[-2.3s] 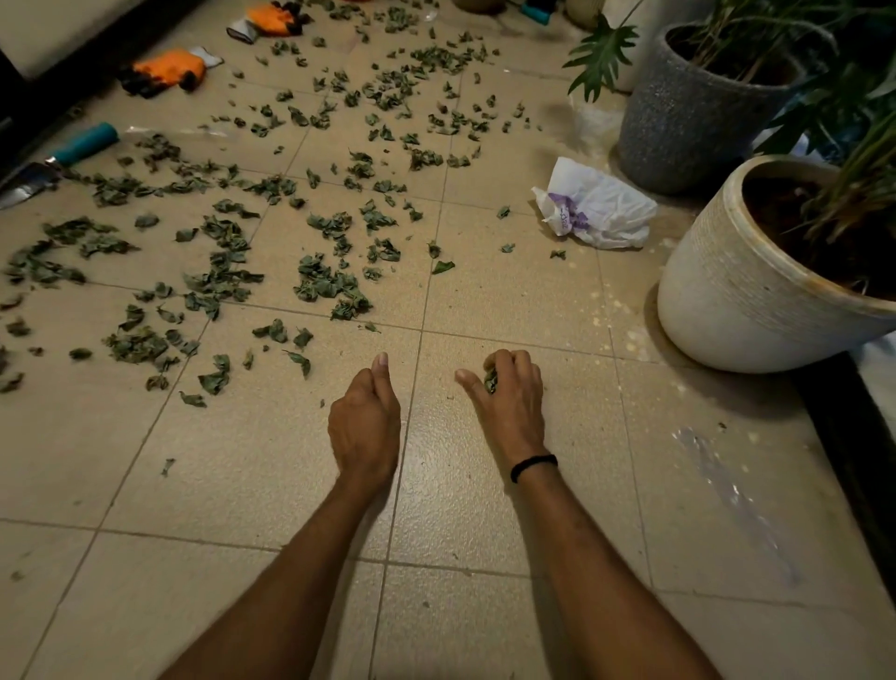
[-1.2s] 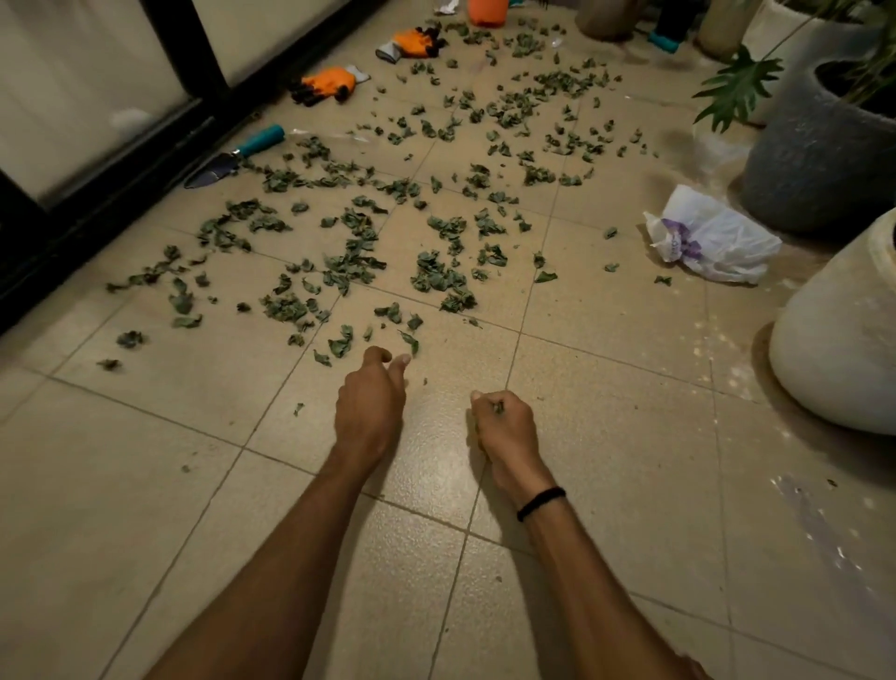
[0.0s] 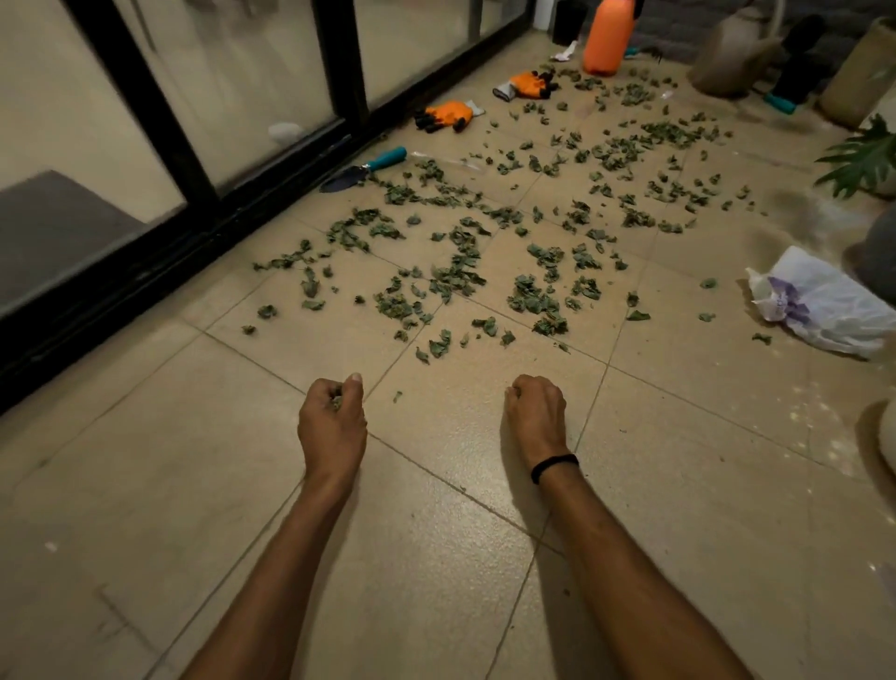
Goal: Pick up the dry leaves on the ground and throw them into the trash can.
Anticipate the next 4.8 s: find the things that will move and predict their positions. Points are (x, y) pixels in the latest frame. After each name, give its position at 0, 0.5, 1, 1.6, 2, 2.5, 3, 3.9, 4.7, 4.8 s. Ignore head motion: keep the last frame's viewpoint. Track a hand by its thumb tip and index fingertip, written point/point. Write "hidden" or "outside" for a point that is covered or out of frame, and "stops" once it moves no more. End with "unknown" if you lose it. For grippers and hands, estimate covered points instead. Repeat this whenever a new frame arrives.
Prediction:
handful of dry leaves: (385, 455) (215, 462) outside hidden hidden hidden hidden hidden hidden hidden
handful of dry leaves: (336, 402) outside outside hidden hidden hidden hidden hidden hidden hidden
handful of dry leaves: (540, 310) (540, 310) (540, 310) (540, 310) (540, 310) (540, 310) (540, 310) (540, 310) (522, 324) (529, 320)
handful of dry leaves: (440, 344) (440, 344) (440, 344) (440, 344) (440, 344) (420, 330) (398, 314) (418, 306) (405, 328) (404, 335)
left hand: (353, 373)/(353, 400) outside/(1, 459) outside outside (261, 357)/(254, 363) (405, 314)/(385, 292) (400, 315)/(400, 320) (413, 300)/(404, 313) (405, 322)/(405, 335) (404, 326)/(403, 340)
right hand: (520, 391)/(518, 408) (185, 459)/(185, 467) unknown

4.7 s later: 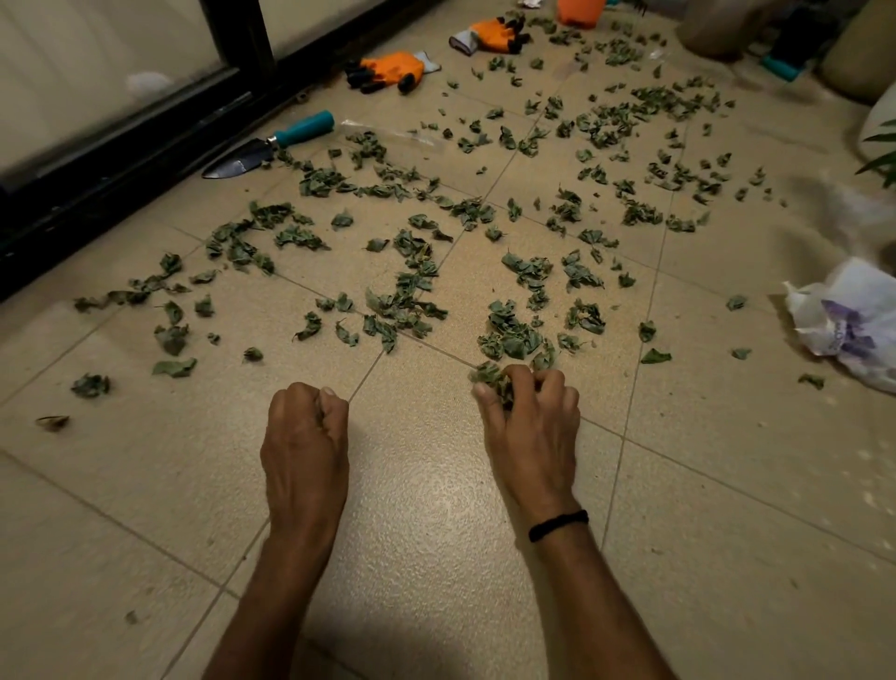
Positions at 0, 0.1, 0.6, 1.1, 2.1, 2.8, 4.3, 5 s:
handful of dry leaves: (501, 380) (511, 374) (536, 363) hidden hidden (440, 453) hidden hidden
handful of dry leaves: (321, 409) (320, 422) (343, 421) (463, 363) (394, 399) (181, 541) hidden hidden
left hand: (322, 398)/(321, 421) (320, 406)/(318, 430) (330, 378)/(346, 388) (439, 317)/(457, 339) (374, 381)/(381, 390) (194, 477)/(171, 507) unknown
right hand: (497, 379)/(508, 381) (509, 373)/(514, 385) (531, 358)/(540, 362) (537, 358)/(538, 355) (550, 348)/(558, 323) (423, 423)/(433, 437) outside (303, 544)/(300, 550)

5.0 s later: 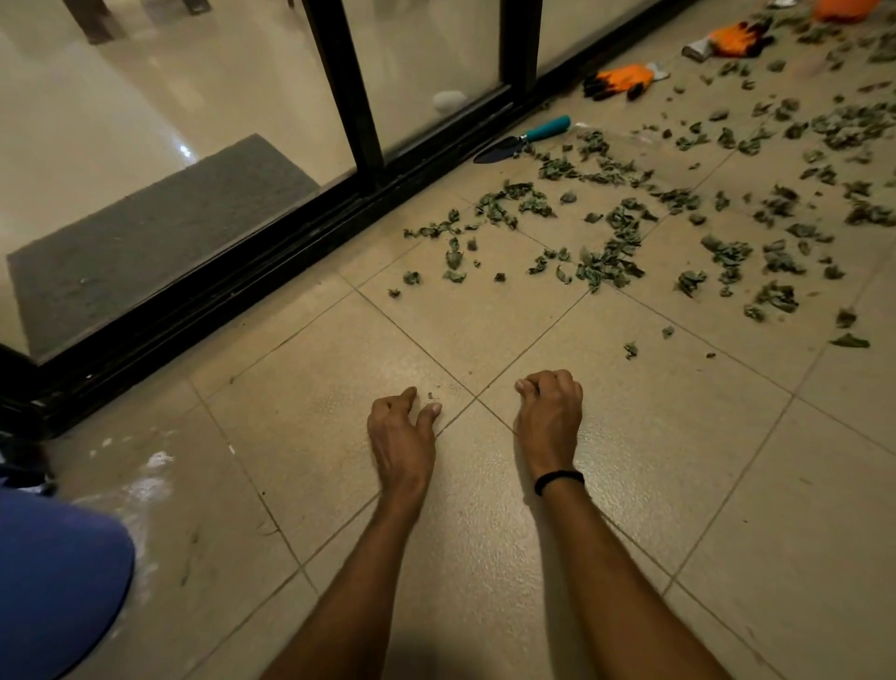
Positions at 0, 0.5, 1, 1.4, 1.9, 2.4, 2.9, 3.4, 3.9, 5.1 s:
small bunch of dry leaf bits: (630, 351) (630, 351) (703, 364) (717, 356) (705, 362) (603, 331) (172, 337) hidden hidden hidden
small dry leaf bits: (668, 332) (668, 332) (668, 332) hidden hidden hidden outside outside hidden hidden
left hand: (433, 405)/(413, 389) (432, 383)/(433, 385) (601, 340)/(606, 319) (659, 337)/(665, 325) (646, 342)/(643, 353) (504, 296)/(507, 297) outside outside outside outside
right hand: (526, 387)/(524, 390) (646, 372)/(654, 360) (711, 372)/(706, 369) (719, 359)/(712, 352) (712, 372)/(695, 369) (584, 335)/(586, 350) (150, 351)/(160, 360) outside outside (165, 428)/(160, 421)

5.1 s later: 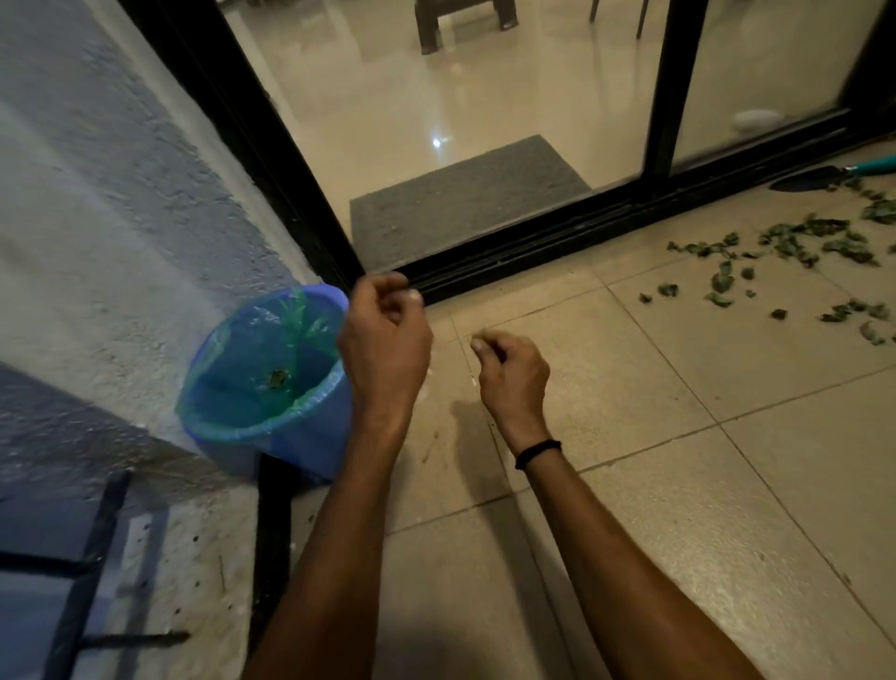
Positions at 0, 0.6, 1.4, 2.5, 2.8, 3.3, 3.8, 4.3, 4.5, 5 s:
handful of dry leaves: (668, 290) (668, 290) (668, 290) (639, 293) (716, 280) hidden hidden hidden hidden hidden
handful of dry leaves: (718, 300) (718, 300) (718, 300) (723, 302) hidden hidden hidden hidden (834, 314) hidden
left hand: (406, 293)/(402, 280) (270, 293)/(270, 275) (501, 329)/(483, 326) (646, 287)/(646, 288) (746, 291)/(734, 275) (714, 282)/(716, 294) (754, 283)/(728, 285) (728, 284)/(720, 258) (768, 269)/(721, 256) (731, 283)/(726, 296)
right hand: (480, 342)/(476, 336) (435, 330)/(425, 317) (638, 323)/(648, 319) (718, 296)/(727, 301) (776, 319)/(801, 299) (813, 312)/(810, 309) (814, 309)/(807, 315) (844, 315)/(872, 305) (818, 299)/(856, 306) (812, 309)/(824, 314)

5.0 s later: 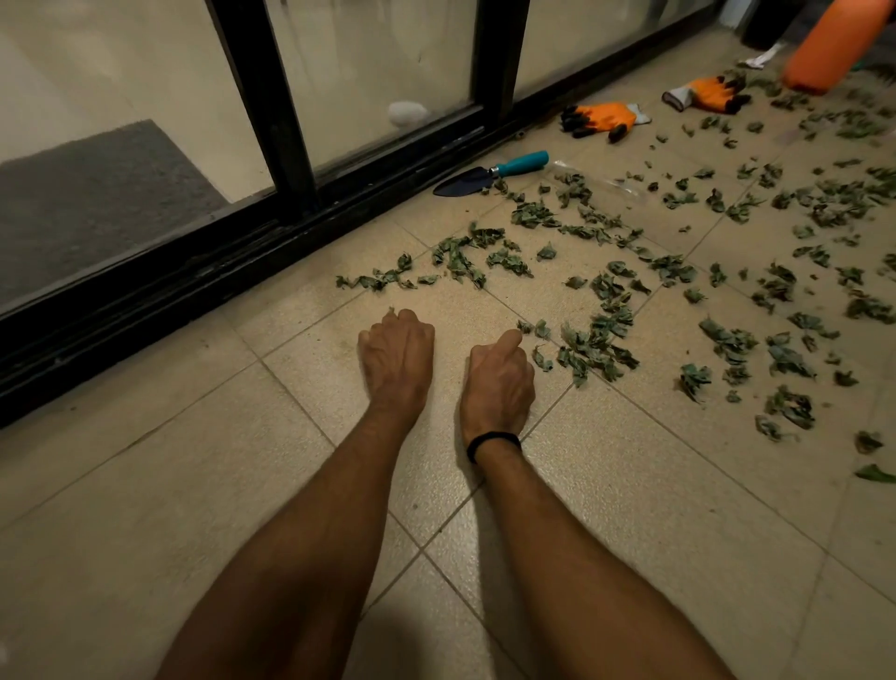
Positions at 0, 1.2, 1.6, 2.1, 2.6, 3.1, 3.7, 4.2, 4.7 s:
handful of dry leaves: hidden hidden hidden (543, 339) (543, 339) (543, 339) (543, 339) (547, 362) (538, 356)
handful of dry leaves: (693, 380) (693, 380) (693, 380) (693, 380) (693, 380) (693, 380) (697, 384) (682, 371) (624, 357)
right hand: (488, 347)/(500, 348) outside unknown

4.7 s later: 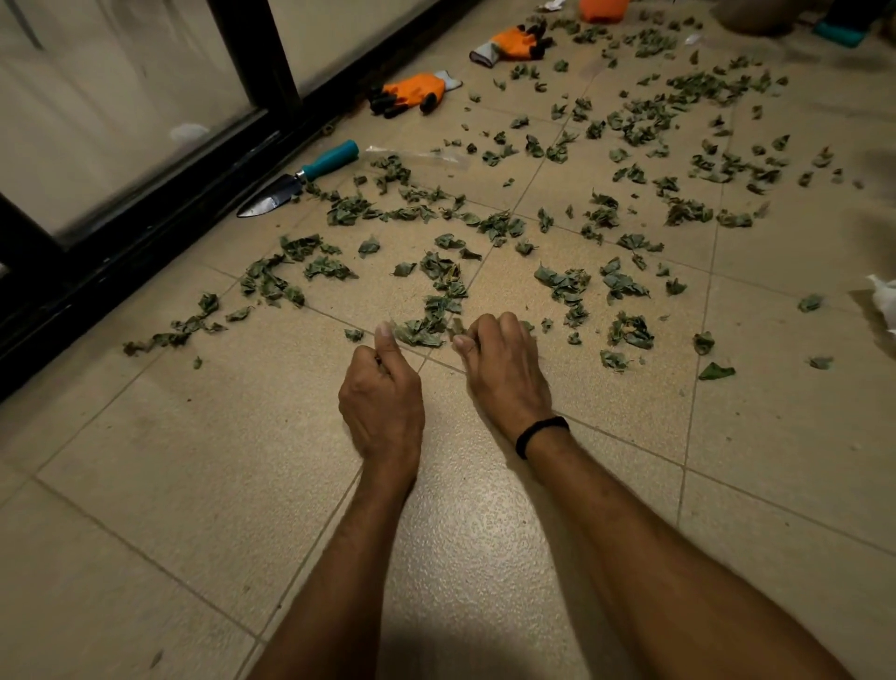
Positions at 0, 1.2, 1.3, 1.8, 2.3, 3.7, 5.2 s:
handful of dry leaves: (379, 360) (368, 340) hidden hidden hidden hidden hidden
handful of dry leaves: (462, 334) (444, 326) (454, 323) (488, 324) (486, 314) (525, 337) hidden
left hand: (375, 334)/(389, 366) (361, 328)/(355, 333) (374, 325)/(350, 324) (368, 336)/(372, 353) (428, 305)/(424, 302) (349, 327)/(346, 324) unknown
right hand: (466, 332)/(479, 338) (441, 334)/(448, 341) (449, 332)/(454, 339) (477, 315)/(490, 319) (487, 320)/(495, 325) (508, 338)/(525, 329) unknown

